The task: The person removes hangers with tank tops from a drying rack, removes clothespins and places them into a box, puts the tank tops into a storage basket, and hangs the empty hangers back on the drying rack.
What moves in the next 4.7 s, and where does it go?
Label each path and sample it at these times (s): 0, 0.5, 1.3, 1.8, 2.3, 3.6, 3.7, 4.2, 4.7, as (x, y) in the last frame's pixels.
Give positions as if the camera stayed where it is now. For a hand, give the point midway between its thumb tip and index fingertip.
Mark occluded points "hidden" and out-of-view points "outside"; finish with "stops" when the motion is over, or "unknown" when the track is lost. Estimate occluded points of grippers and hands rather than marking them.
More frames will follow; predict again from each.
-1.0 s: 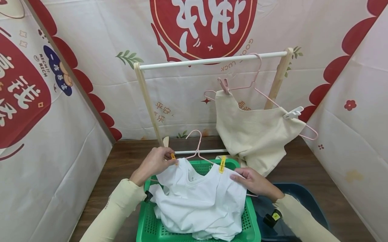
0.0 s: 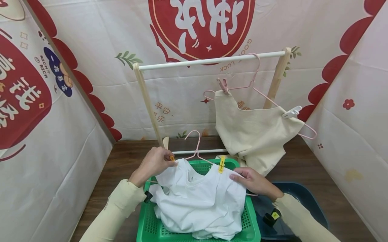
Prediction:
orange clothespin: (173, 159) (173, 159) (175, 160) (177, 158) (181, 162) (227, 183) (231, 186) (244, 194) (249, 198)
white tank top: (200, 199) (200, 199) (200, 199) (200, 200) (199, 199) (201, 207) (202, 211) (195, 186) (197, 186)
left hand: (182, 163) (182, 163) (182, 157) (187, 161) (192, 165) (236, 184) (239, 186) (252, 196) (257, 199)

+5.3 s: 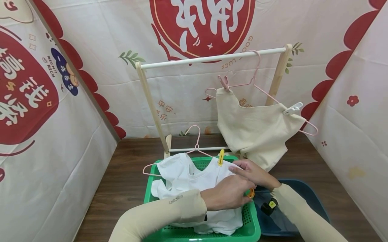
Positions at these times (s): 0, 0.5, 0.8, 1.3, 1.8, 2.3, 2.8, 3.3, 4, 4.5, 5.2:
orange clothespin: (252, 194) (251, 193) (252, 194) (253, 196) (253, 195) (263, 201) stops
white tank top: (199, 184) (199, 183) (199, 183) (199, 183) (199, 183) (199, 183) (197, 182) (204, 205) (201, 196) stops
left hand: (260, 197) (260, 196) (259, 198) (258, 199) (259, 200) (258, 198) (250, 194) (238, 181) (208, 167) (178, 161) (169, 175)

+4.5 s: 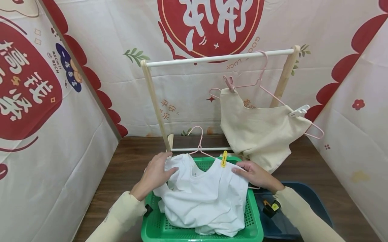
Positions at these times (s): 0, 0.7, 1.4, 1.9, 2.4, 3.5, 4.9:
left hand: (182, 161) (171, 175) stops
right hand: (241, 173) (241, 174) (241, 175) (241, 175) (238, 171) (235, 166) (226, 159)

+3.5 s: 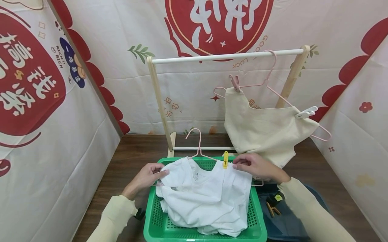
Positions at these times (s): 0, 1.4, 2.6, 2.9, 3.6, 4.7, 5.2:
yellow clothespin: (226, 160) (226, 159) (226, 163) (226, 163) (228, 161) (241, 158) (249, 160)
right hand: (239, 166) (230, 159) (231, 159) (231, 159) (233, 157) (247, 155) (254, 158)

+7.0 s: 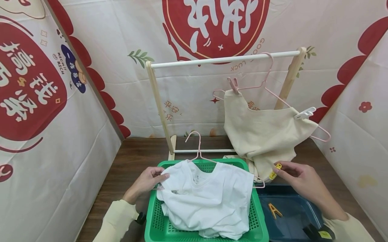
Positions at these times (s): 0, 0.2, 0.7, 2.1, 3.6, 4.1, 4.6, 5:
yellow clothespin: (275, 171) (276, 173) (277, 181) (273, 200) (272, 203) (267, 218) stops
right hand: (281, 167) (281, 169) (281, 179) (277, 201) (276, 204) (275, 194) (267, 177) (256, 170)

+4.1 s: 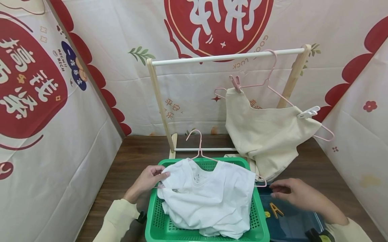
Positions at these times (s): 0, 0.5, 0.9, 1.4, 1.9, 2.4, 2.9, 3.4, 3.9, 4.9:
pink wire hanger: (200, 152) (200, 152) (200, 151) (201, 153) (202, 154) (206, 156) (209, 160) (217, 160) (226, 159) (238, 156)
left hand: (175, 176) (176, 176) (176, 176) (175, 176) (175, 176) (176, 177) (177, 177) (171, 174) (167, 171) (163, 169)
right hand: (276, 193) (268, 177) (257, 170) (238, 164) (226, 159) (222, 168) (225, 171) (233, 172) (241, 172) (252, 170)

